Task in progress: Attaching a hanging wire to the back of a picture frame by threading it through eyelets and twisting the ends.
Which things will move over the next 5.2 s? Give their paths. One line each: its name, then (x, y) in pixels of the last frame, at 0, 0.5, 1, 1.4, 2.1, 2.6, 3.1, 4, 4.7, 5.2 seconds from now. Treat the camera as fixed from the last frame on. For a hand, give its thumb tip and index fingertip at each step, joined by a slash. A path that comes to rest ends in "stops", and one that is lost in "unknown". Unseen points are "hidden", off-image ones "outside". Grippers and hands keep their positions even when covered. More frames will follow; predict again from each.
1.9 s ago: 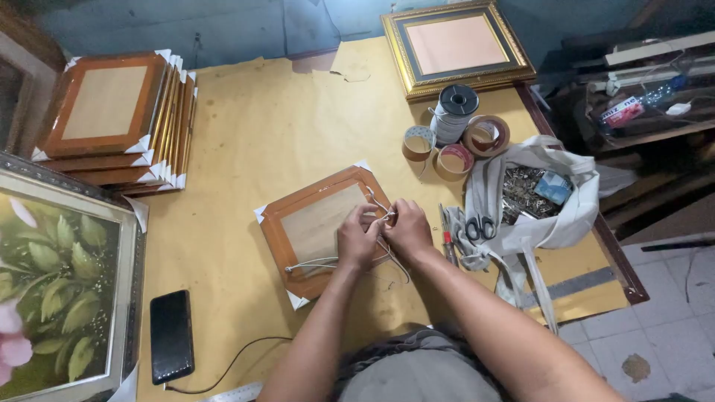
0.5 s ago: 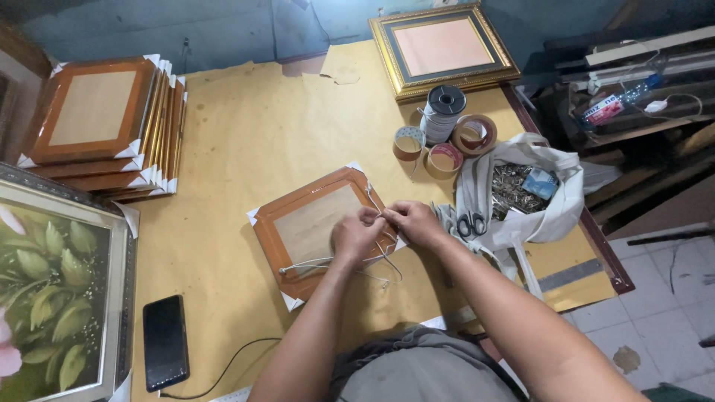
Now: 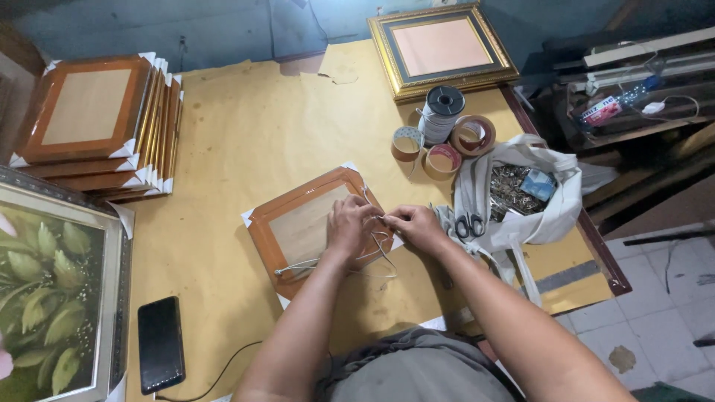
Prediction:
left hand: (374, 223)/(380, 218) (368, 217)/(371, 215) (364, 220)/(369, 216) stops
right hand: (385, 219)/(385, 217) (382, 215)/(392, 216) (379, 219)/(386, 218) (382, 226)/(383, 218) (372, 223)/(374, 213) (366, 224)/(375, 211) (364, 221)/(374, 210) (365, 224)/(375, 210) stops

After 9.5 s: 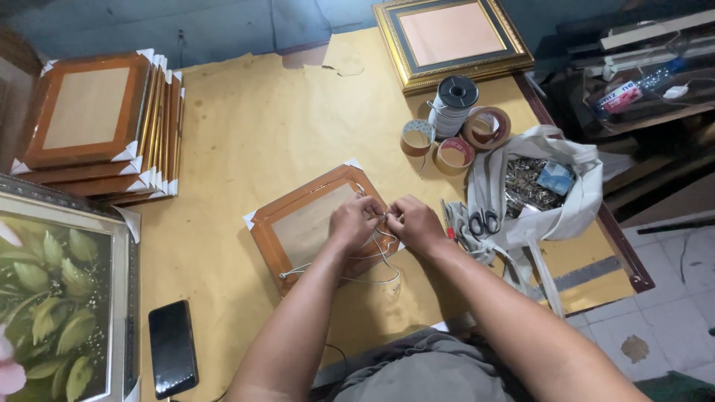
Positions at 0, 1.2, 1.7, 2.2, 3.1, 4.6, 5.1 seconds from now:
brown wooden picture frame with white corners: (320, 230) (320, 230) (327, 232) (328, 226) (328, 230) (332, 232) (339, 241)
white hanging cord: (378, 243) (379, 234) (378, 246) (375, 221) (379, 234) (356, 258) (369, 252)
left hand: (378, 219)/(381, 215) (376, 209)/(377, 204) (392, 281)/(370, 225) (379, 266)/(367, 220) (381, 270)/(360, 236) (368, 271)/(359, 246) (435, 221)/(439, 203)
right hand: (388, 216)/(393, 215) (428, 195)/(428, 195) (391, 218)/(396, 212) (428, 178)/(427, 165) (449, 214)/(465, 224) (381, 255)/(389, 230) (433, 215)/(441, 192)

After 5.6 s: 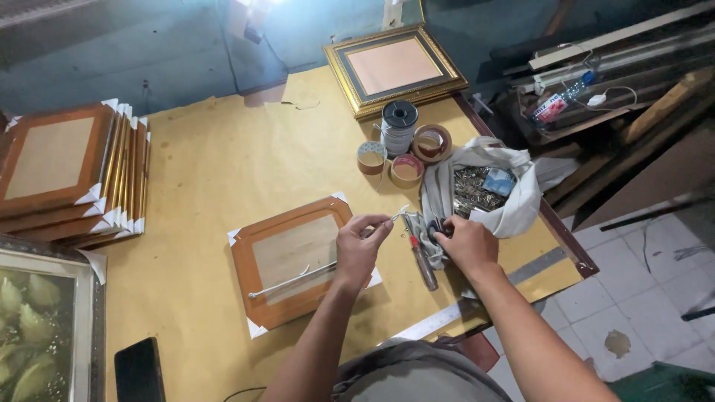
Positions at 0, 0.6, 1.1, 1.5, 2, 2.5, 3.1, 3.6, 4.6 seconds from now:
black-handled scissors: (440, 227) (440, 216) (417, 236) (405, 236) (406, 233) (405, 232) (403, 233) (401, 232) (393, 229)
left hand: (394, 222)/(391, 217) (393, 213)/(392, 211) (389, 200)/(392, 199) (388, 202)/(394, 202) (394, 210)/(398, 211) (395, 211)/(398, 213) (389, 211)/(394, 212) (388, 209)/(394, 210) (385, 205)/(387, 203)
right hand: (437, 236)/(445, 228) (440, 225)/(442, 216) (408, 246)/(407, 243) (401, 260)/(404, 252) (403, 255)/(413, 254) (404, 250)/(418, 255) (403, 247)/(418, 256) (402, 249)/(415, 255) (393, 244)/(413, 249)

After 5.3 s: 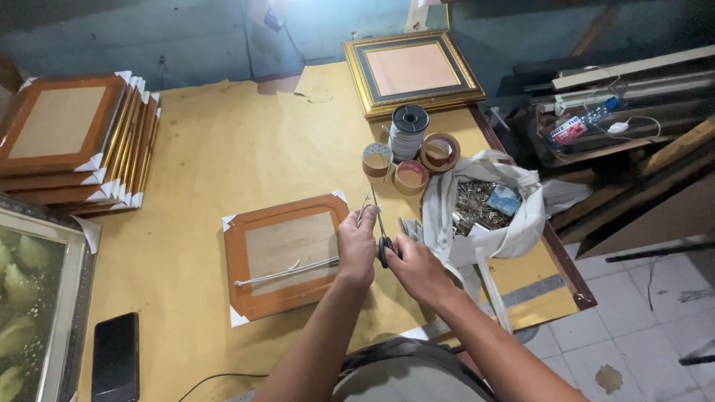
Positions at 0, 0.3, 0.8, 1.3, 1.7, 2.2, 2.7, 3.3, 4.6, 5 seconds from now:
black-handled scissors: (383, 233) (386, 232) (387, 236) (387, 241) (391, 237) (388, 237) (391, 240) (391, 242) (404, 233) (392, 238)
left hand: (375, 204)/(379, 208) (379, 207)/(382, 209) (379, 204)/(384, 208) (381, 207)/(385, 211) (381, 210)/(387, 210) (375, 206)/(383, 208) (371, 201)/(383, 200) (385, 215)/(375, 199) (380, 210)/(377, 204) (377, 212)/(380, 204)
right hand: (380, 249)/(397, 260) (384, 245)/(401, 256) (381, 245)/(394, 262) (382, 254)/(388, 263) (388, 247)/(393, 260) (385, 246)/(390, 261) (383, 259)/(382, 254) (383, 252)/(389, 265) (397, 244)/(399, 251) (386, 257)/(397, 256)

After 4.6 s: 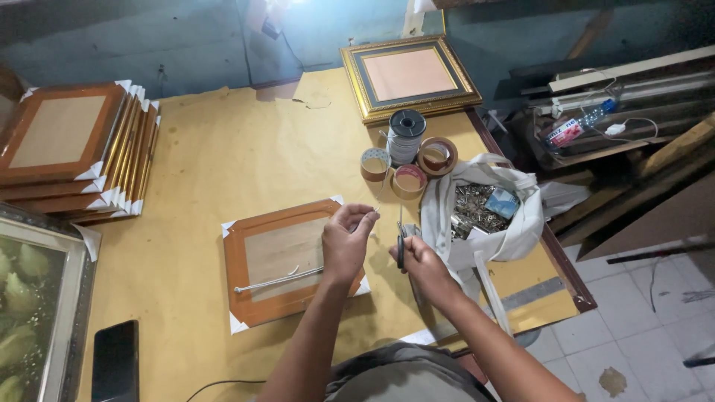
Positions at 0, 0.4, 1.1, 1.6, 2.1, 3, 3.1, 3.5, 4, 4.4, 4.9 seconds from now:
black-handled scissors: (401, 238) (389, 242) stops
left hand: (376, 215)/(373, 209) (374, 217)/(376, 209) (375, 228)/(355, 214) (373, 226)/(353, 215) (379, 229)/(358, 220) (377, 227)/(361, 216) (379, 230)/(362, 217) stops
right hand: (393, 248)/(396, 256) (383, 262)/(394, 261) (389, 262)/(405, 268) (387, 259)/(406, 266) (390, 262)/(407, 269) (395, 270)/(415, 266) (394, 267)/(416, 265) (396, 268)/(415, 267) (390, 267)/(407, 267) (389, 270)/(408, 274) (396, 261)/(411, 269)

